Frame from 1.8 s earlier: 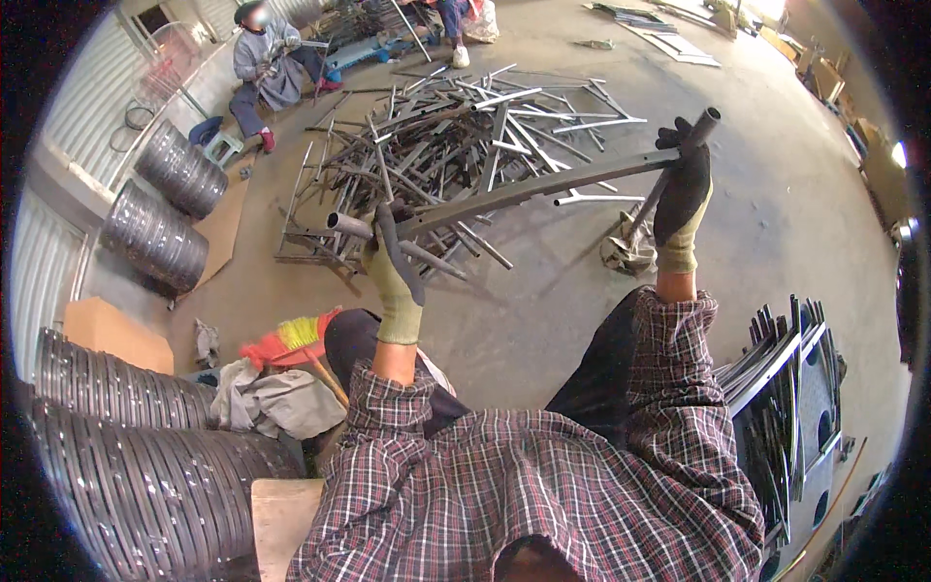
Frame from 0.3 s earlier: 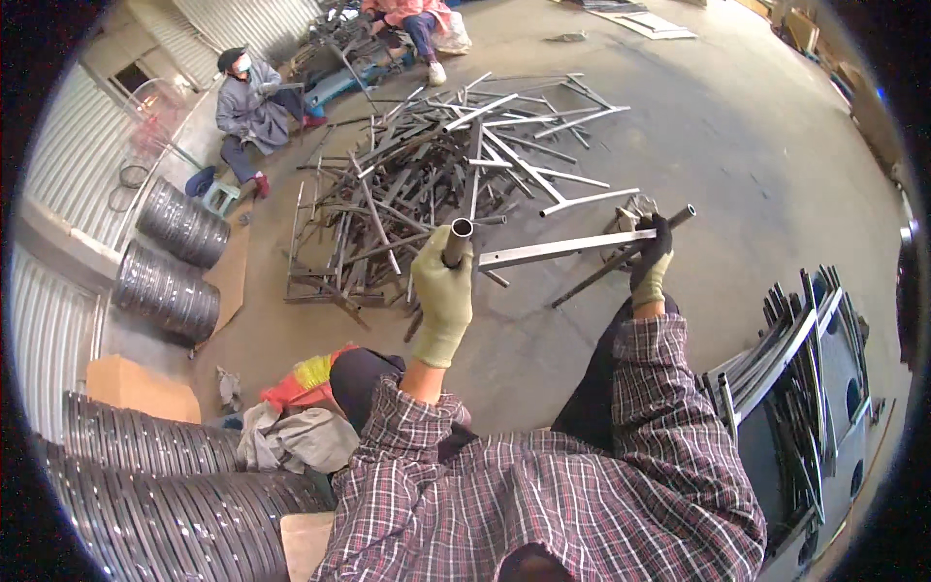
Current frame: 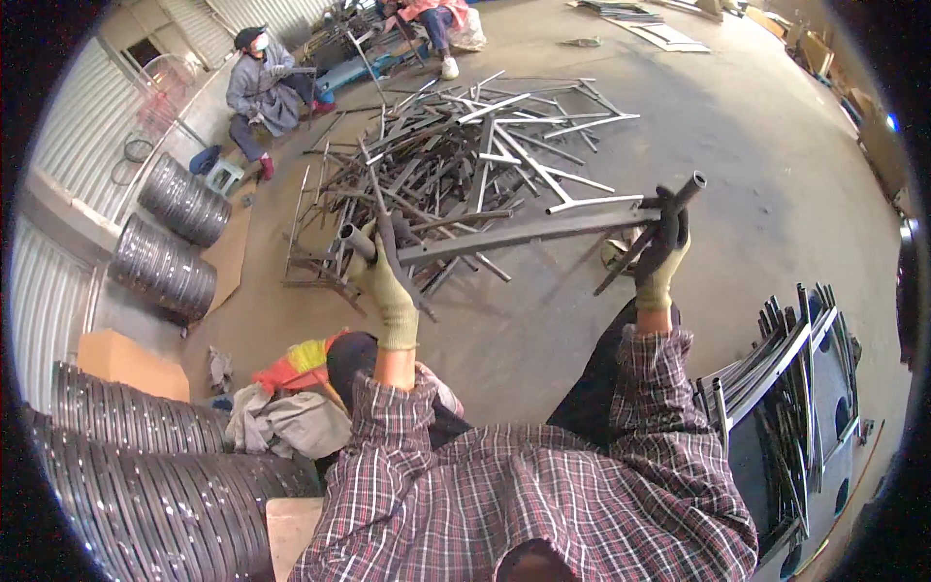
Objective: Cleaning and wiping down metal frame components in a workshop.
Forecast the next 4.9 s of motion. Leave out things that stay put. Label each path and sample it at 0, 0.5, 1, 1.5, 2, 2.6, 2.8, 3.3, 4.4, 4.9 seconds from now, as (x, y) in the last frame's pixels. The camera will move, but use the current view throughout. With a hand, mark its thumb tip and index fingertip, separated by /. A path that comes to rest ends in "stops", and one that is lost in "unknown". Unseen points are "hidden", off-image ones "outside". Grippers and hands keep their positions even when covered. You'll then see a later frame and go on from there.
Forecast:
H-shaped metal tube frame: (527, 233) (485, 221) (497, 210) (555, 240) (562, 244) (521, 254) (499, 266) stops
left hand: (393, 223)/(394, 217) (344, 256)/(355, 246) (335, 226)/(349, 219) (464, 212)/(456, 208) (463, 217)/(463, 204) (407, 253)/(406, 242) (389, 270)/(389, 262) (390, 274)/(402, 283) (392, 279)/(391, 280) (392, 279)/(394, 282)
right hand: (674, 203)/(661, 189) (630, 135)/(638, 102) (680, 145)/(666, 129) (650, 223)/(646, 219) (665, 229)/(658, 221) (638, 220)/(631, 208) (606, 233)/(600, 222) (605, 227)/(594, 220) (596, 225)/(588, 218) (596, 228)/(588, 221)

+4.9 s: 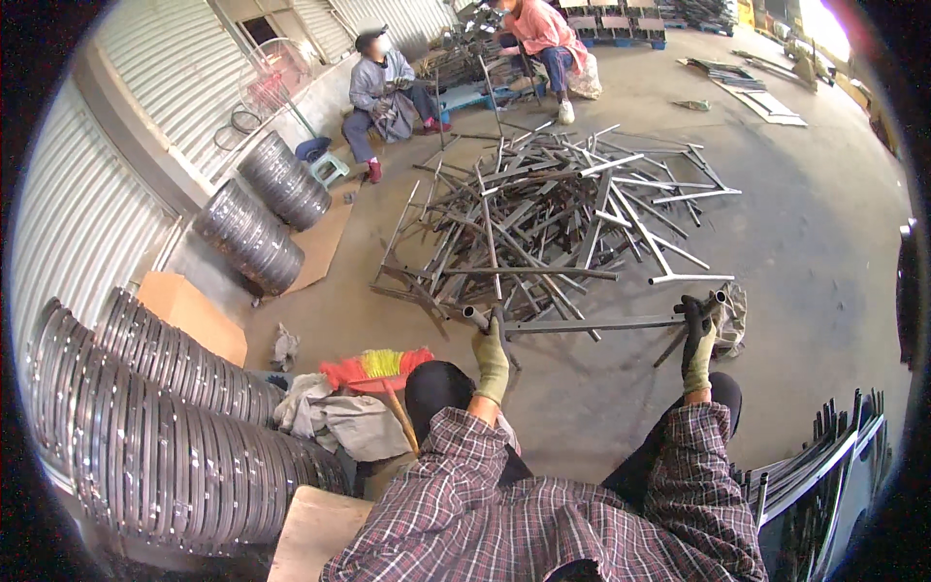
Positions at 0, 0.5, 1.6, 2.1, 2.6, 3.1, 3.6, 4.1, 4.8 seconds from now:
H-shaped metal tube frame: (594, 324) (592, 325) (657, 355) (662, 352) (671, 336) (678, 332) (684, 334) stops
left hand: (497, 314)/(496, 316) (497, 310)/(494, 311) (598, 364)/(598, 352) (617, 357)/(622, 343) (605, 328)/(604, 312) (618, 314)/(614, 299) stops
right hand: (693, 307)/(687, 298) (694, 307)/(686, 300) (733, 315)/(728, 312) (739, 325)/(740, 321) (732, 314)/(735, 310) (743, 318)/(736, 322) (744, 320)/(735, 322) (747, 317)/(735, 318) (750, 320)/(739, 313)

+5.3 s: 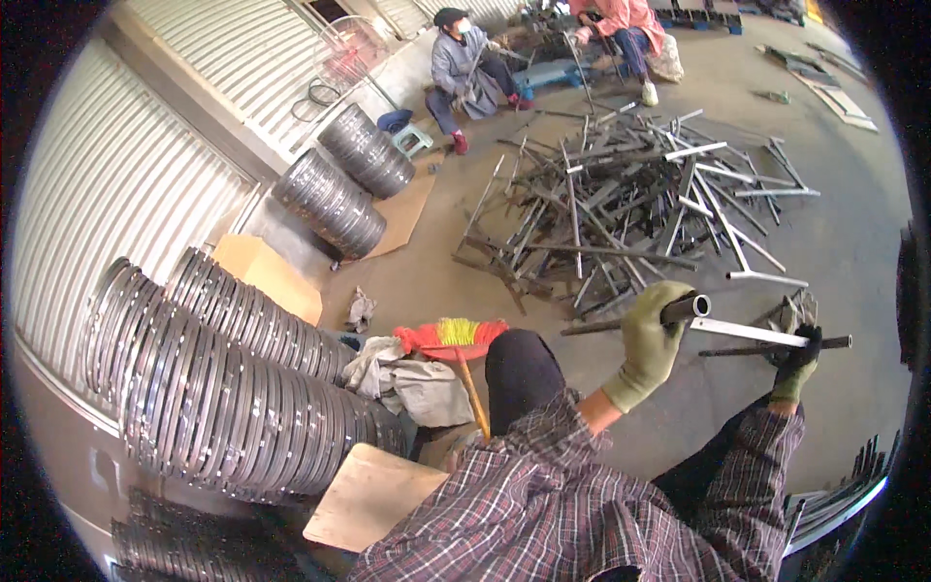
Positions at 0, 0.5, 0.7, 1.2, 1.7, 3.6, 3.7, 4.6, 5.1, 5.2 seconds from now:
H-shaped metal tube frame: (751, 333) (730, 329) (696, 299) (688, 265) (741, 286) (673, 254) (668, 253) (695, 301) (719, 294) (719, 288)
steel wool scouring pad: hidden hidden hidden hidden hidden (716, 518) (716, 518) (799, 365) (668, 270) (660, 264)
left hand: (687, 312)/(686, 298) (644, 308)/(642, 292) (544, 270)/(555, 256) (519, 245)/(537, 237) (647, 222)/(635, 210) (540, 257)/(532, 231) (517, 231)/(523, 218) (586, 260)/(592, 258) (643, 291)/(632, 245) (646, 292)/(628, 241)
right hand: (816, 333)/(807, 326) (831, 325)/(824, 312) (840, 310)/(831, 294) (831, 241)/(822, 232) (820, 291)/(810, 285) (677, 530)/(692, 525) (691, 525)/(708, 519) (818, 379)/(823, 355) (700, 244)/(685, 224) (689, 238)/(674, 222)

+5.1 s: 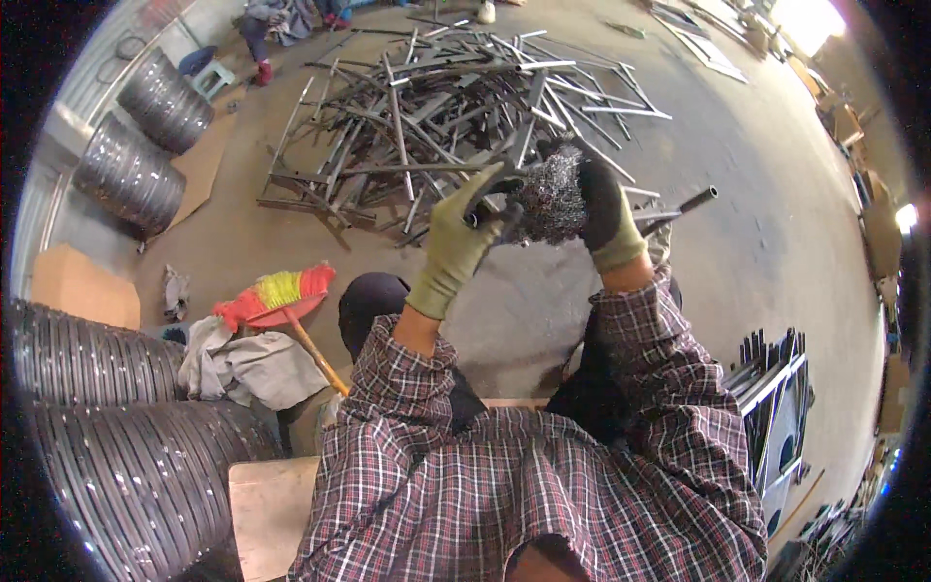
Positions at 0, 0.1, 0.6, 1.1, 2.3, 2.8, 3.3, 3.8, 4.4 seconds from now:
H-shaped metal tube frame: (611, 218) (609, 211) (593, 203) (557, 204) (566, 204) (570, 204) (586, 206) (590, 210) (582, 215)
steel wool scouring pad: (553, 194) (539, 186) (507, 201) (571, 175) (622, 193) (608, 193) (667, 195) (668, 197) (572, 208)
left hand: (516, 217)/(500, 164) (517, 218)/(493, 159) (490, 191)/(480, 161) (464, 171)/(462, 140) (475, 189)/(497, 180) (475, 186)/(495, 178) (473, 191)/(496, 182) (478, 197)/(502, 187) (487, 193)/(511, 185)
right hand: (583, 164)/(563, 141) (566, 156)/(546, 138) (512, 196)/(515, 143) (576, 176)/(583, 122) (595, 207)/(585, 194) (595, 200)/(588, 192) (661, 197)/(651, 175) (658, 204)/(648, 188) (577, 218)/(570, 212)

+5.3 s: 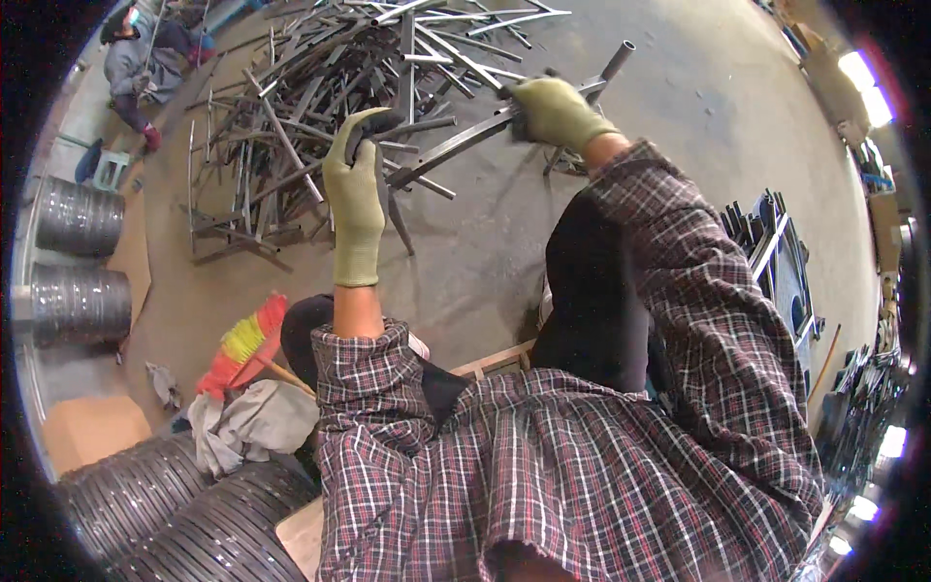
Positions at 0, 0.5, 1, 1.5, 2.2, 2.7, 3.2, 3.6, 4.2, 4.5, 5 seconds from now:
H-shaped metal tube frame: (483, 131) (479, 135) (487, 131) (478, 134) (479, 136) (495, 134) (499, 128) (492, 133) (494, 123) (503, 132) (503, 129)
steel wool scouring pad: (521, 116) (512, 122) (411, 157) (402, 149) (378, 173) (398, 160) (384, 173) (492, 108) (426, 155) (417, 180) (523, 110)
left hand: (366, 145)/(383, 117) (355, 151)/(369, 120) (361, 151)/(371, 115) (358, 149)/(357, 107) (365, 151)/(359, 107) (365, 160)/(370, 112) (354, 174)/(354, 131) (362, 171)/(371, 128) (371, 165)/(386, 124) (392, 164)/(410, 131) (398, 145)/(419, 122)
right hand: (516, 123)/(512, 104) (510, 130)/(504, 116) (432, 170)/(407, 151) (405, 126)/(412, 92) (375, 149)/(380, 146) (410, 126)/(410, 118) (392, 155)/(391, 149) (496, 102)/(495, 94) (442, 135)/(440, 127) (425, 201)/(404, 173) (521, 121)/(503, 90)

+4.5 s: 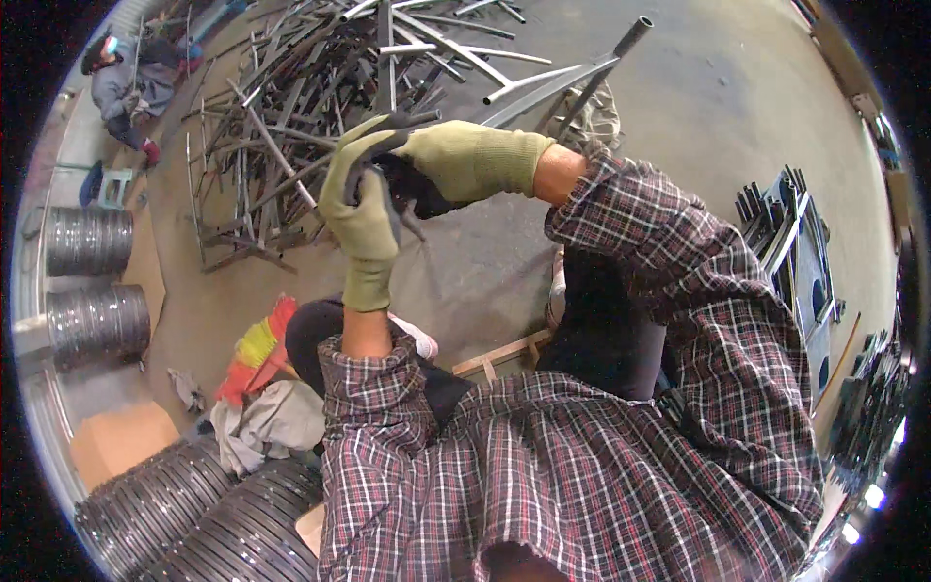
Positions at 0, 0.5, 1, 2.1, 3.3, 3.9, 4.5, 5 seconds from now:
H-shaped metal tube frame: (487, 125) (488, 121) (487, 126) (464, 140) (464, 135) (483, 131) stops
steel wool scouring pad: (404, 182) (516, 94) (554, 81) (565, 79) (493, 112) (544, 96) (575, 75) (492, 104)
left hand: (370, 172)/(384, 135) (375, 151)/(393, 124) (363, 160)/(376, 149) (329, 174)/(342, 163) (345, 146)/(354, 120) (356, 139)/(367, 112) (344, 139)/(358, 112) (343, 149)/(353, 122)
right hand: (414, 204)/(390, 175) (515, 107)/(492, 74) (566, 88)/(545, 59) (577, 89)/(562, 77) (493, 138)/(474, 100) (541, 115)/(532, 81) (588, 93)/(574, 70) (523, 122)/(500, 104)

